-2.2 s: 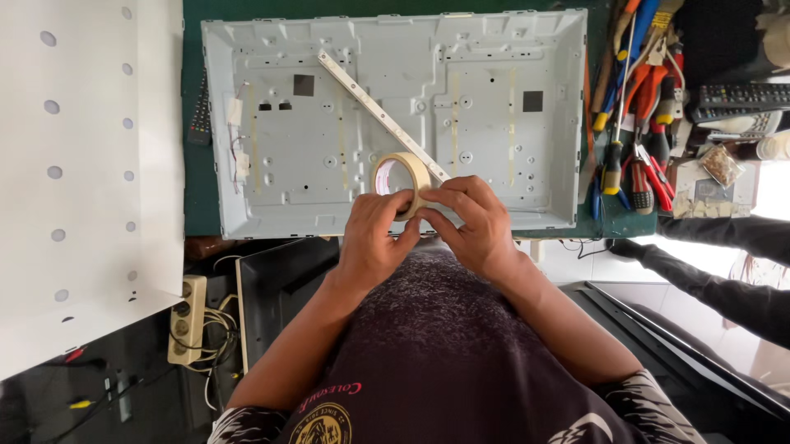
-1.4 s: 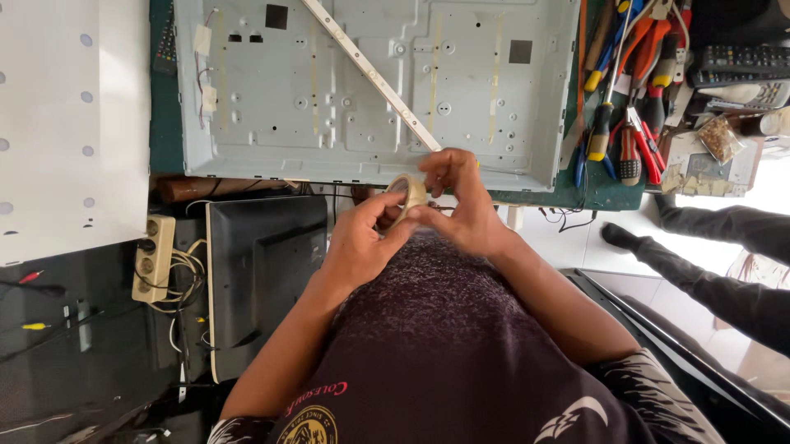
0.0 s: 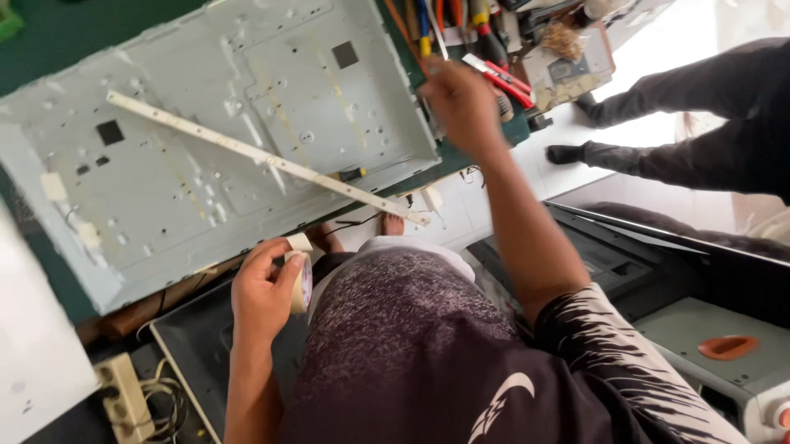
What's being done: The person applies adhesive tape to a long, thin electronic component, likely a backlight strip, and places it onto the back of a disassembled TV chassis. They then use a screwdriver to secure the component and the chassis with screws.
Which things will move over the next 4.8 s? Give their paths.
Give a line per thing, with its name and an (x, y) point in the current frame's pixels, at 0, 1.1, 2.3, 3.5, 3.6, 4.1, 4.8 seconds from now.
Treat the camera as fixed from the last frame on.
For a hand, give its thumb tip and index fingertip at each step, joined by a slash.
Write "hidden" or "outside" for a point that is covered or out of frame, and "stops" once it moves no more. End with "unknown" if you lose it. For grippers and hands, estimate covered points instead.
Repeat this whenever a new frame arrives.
masking tape roll: (298, 281) (301, 251) (232, 199) (222, 211) stops
bundle of LED backlight strips: (272, 160) (272, 160) (272, 160) (274, 158) (276, 157) (313, 152) (80, 1)
red utility knife: (500, 79) (342, 225) (479, 62) (470, 88) stops
piece of masking tape: hidden (275, 213) (226, 173) (478, 187) (484, 196) (506, 193) outside
left hand: (298, 260)/(290, 245) (299, 246)/(268, 216) (243, 199)/(225, 179) (366, 207)/(370, 186) (365, 203)/(368, 185) (362, 182)/(361, 176) outside
right hand: (426, 87)/(425, 67) (353, 233)/(338, 216) (472, 68)/(478, 60) (473, 187)/(469, 170) (477, 198)/(477, 180) (495, 194)/(498, 179) (102, 18)/outside

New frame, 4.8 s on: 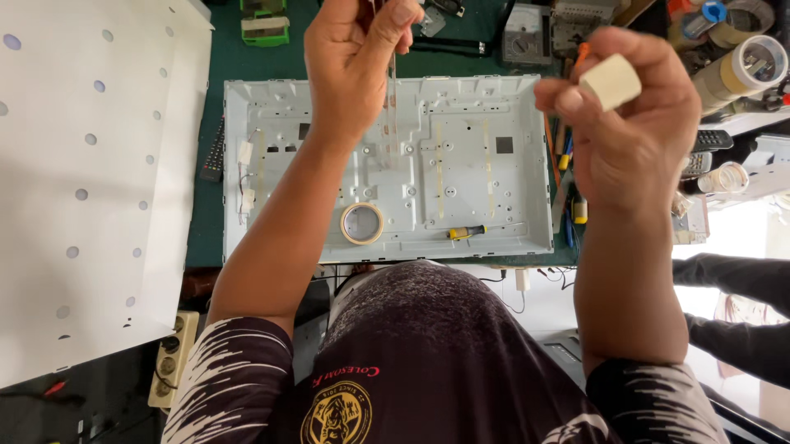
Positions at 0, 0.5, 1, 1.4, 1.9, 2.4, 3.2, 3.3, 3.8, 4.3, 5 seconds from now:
bundle of LED backlight strips: (390, 55) (404, 19) (406, 16) (407, 11) (404, 9) (405, 20) (408, 19) (408, 21) (420, 21) (403, 32) (407, 36)
piece of masking tape: (610, 83) outside outside outside outside outside outside outside outside outside outside
left hand: (408, 7)/(410, 12) (425, 14)/outside outside outside outside outside outside outside outside outside outside
right hand: (563, 95)/(598, 48) outside outside outside outside outside outside outside outside outside outside

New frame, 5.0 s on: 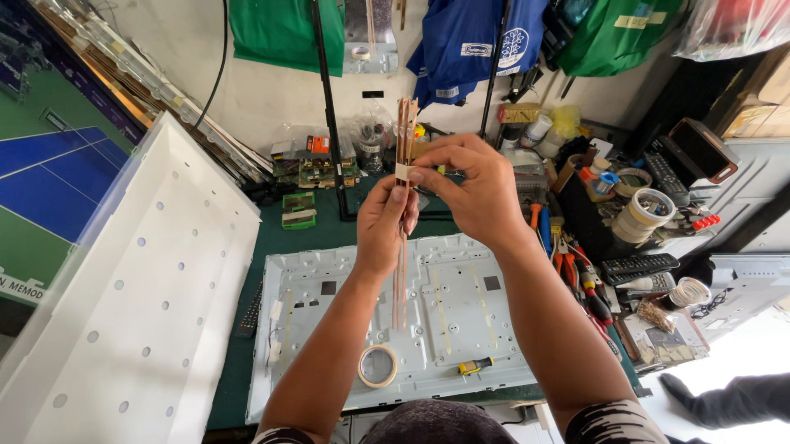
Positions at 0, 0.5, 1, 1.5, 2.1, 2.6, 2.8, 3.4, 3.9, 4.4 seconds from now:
bundle of LED backlight strips: (402, 216) (410, 235) (415, 248) (421, 253) (417, 260) (425, 263) (427, 262) (417, 264) (420, 268) (425, 265)
piece of masking tape: (405, 173) (414, 174) (416, 186) (417, 195) (421, 189) (430, 191) (431, 194) (421, 225) (428, 217) (430, 228)
left hand: (399, 188)/(416, 177) (399, 190)/(426, 195) (399, 189)/(422, 220) (426, 216)/(438, 226) (436, 228)/(446, 232) (443, 220)/(441, 239) (444, 225)/(441, 244) (421, 236)/(420, 264) (426, 235)/(426, 264) (418, 248)/(416, 283)
right hand: (413, 168)/(418, 159) (425, 170)/(435, 148) (427, 184)/(439, 158) (428, 196)/(447, 169) (430, 201)/(458, 172) (434, 202)/(476, 178) (438, 206)/(484, 181) (454, 223)/(478, 177) (430, 215)/(444, 215) (430, 232)/(415, 187)

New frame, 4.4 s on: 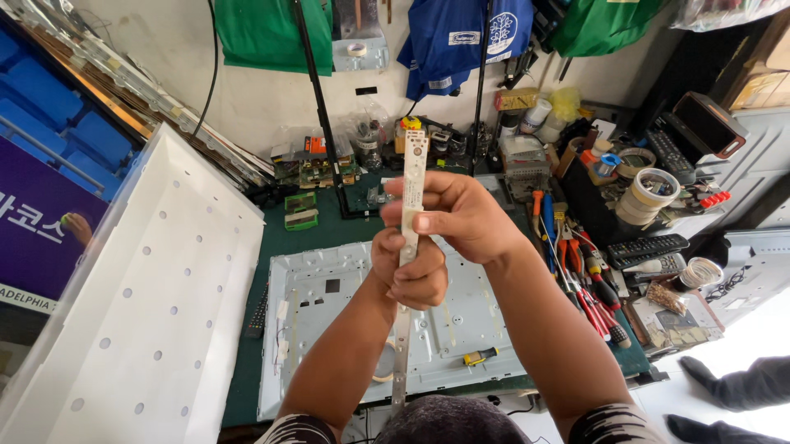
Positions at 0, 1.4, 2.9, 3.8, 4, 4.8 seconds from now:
bundle of LED backlight strips: (407, 259) (347, 241) (364, 324) (399, 322) stops
piece of masking tape: (411, 222) (291, 201) (296, 301) (316, 325) (318, 329) (319, 332)
left hand: (400, 243)/(401, 277) (338, 234)/(354, 225) (308, 304)/(306, 299) (307, 324)/(304, 326) (306, 326)/(305, 337) (313, 335)/(308, 347)
right hand: (410, 226)/(395, 183) (421, 331)/(419, 290) (461, 362)/(453, 349) (436, 327)/(434, 315) stops

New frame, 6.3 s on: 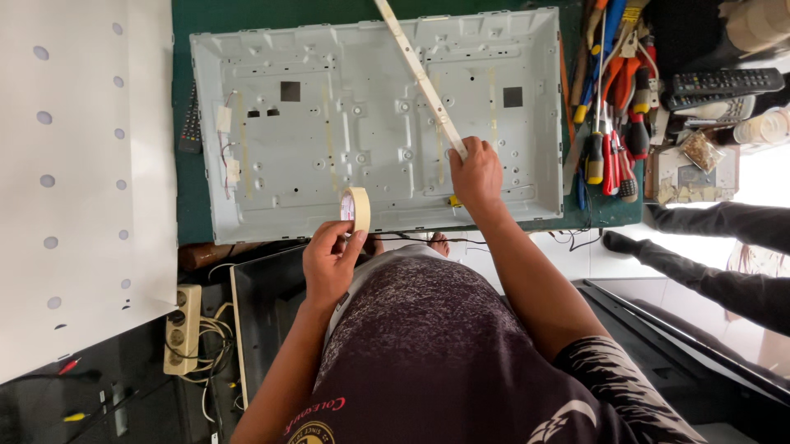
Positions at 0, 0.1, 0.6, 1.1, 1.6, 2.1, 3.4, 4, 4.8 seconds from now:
masking tape roll: (355, 212) (359, 210) (398, 196) (425, 218) (447, 225) (468, 264) (437, 249) (436, 209) (363, 186)
bundle of LED backlight strips: (422, 79) (422, 84) (445, 120) stops
red utility knife: (609, 164) (609, 164) (609, 164) (609, 164) (609, 164) (609, 164) (499, 240) (495, 197) (623, 166)
piece of masking tape: (385, 10) (385, 11) hidden hidden hidden hidden hidden hidden (405, 16)
piece of masking tape: hidden hidden hidden hidden hidden hidden (443, 202) (450, 176) (481, 220)
left hand: (362, 231)/(356, 225) (364, 229)/(360, 223) (392, 228)/(395, 215) (424, 245)/(423, 230) (451, 237)/(437, 208) (493, 235)/(499, 222) (448, 243)/(433, 200) (443, 221)/(442, 176) (474, 247)/(484, 208)
right hand: (453, 154)/(464, 148) (449, 156)/(460, 151) (437, 206)/(447, 167) (448, 207)/(449, 205) (497, 175)/(499, 179) (515, 171)/(514, 166) (495, 240)/(494, 232) (482, 202)/(486, 186) (519, 198)/(528, 167)

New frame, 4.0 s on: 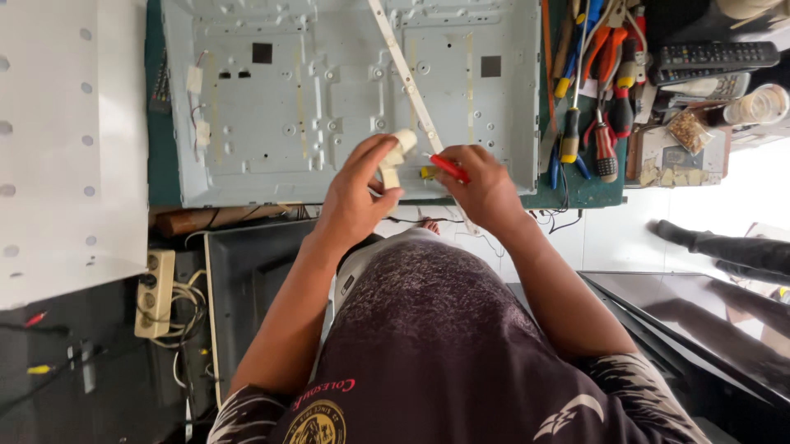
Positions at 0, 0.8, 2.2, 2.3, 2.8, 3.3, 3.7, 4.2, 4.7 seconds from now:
masking tape roll: (388, 178) (322, 156) stops
bundle of LED backlight strips: (417, 101) (417, 101) (404, 88) (404, 90) (391, 66) (387, 7) (402, 25) (413, 61) (411, 62)
red utility knife: (449, 168) (588, 142) stops
piece of masking tape: (401, 143) (439, 194) (498, 207) (504, 211) (514, 199) (482, 139) (471, 98) (433, 83) (412, 85)
left hand: (395, 191)/(392, 143) (431, 221)/(443, 180) (423, 105)/(408, 109) (421, 108)/(411, 112) (389, 81)/(394, 75) (395, 86)/(391, 68) (405, 95)/(398, 74) (406, 90)/(405, 68) (415, 101)/(404, 70)
right hand: (441, 175)/(445, 159) (477, 171)/(487, 139) (503, 207)/(501, 201) (507, 213)/(506, 207) (521, 204)/(518, 196) (489, 146)/(485, 134) (482, 101)/(478, 93) (450, 80)/(446, 74) (430, 82)/(432, 79)

